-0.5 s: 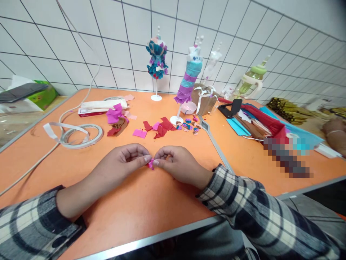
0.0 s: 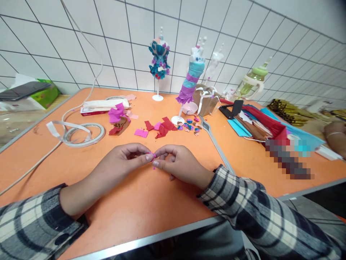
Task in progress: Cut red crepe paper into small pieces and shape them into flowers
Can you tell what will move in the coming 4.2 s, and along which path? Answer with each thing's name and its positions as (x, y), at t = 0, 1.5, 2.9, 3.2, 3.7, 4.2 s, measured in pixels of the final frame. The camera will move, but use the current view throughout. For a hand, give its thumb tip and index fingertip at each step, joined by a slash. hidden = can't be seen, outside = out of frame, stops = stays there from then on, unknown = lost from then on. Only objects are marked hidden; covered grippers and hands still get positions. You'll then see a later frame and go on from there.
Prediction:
small pink and red crepe paper flower: (154, 159) (154, 161) (146, 155) (142, 152) (142, 152) (144, 158)
left hand: (155, 156)/(151, 160) (154, 159)/(152, 163) (143, 157)/(142, 155) (141, 157)/(137, 152) (138, 151)/(138, 153) (139, 157)/(142, 158)
right hand: (151, 163)/(153, 161) (151, 164)/(156, 162) (153, 170)/(154, 168) (177, 138)/(178, 141) (152, 146)/(153, 147) (148, 155)/(147, 157)

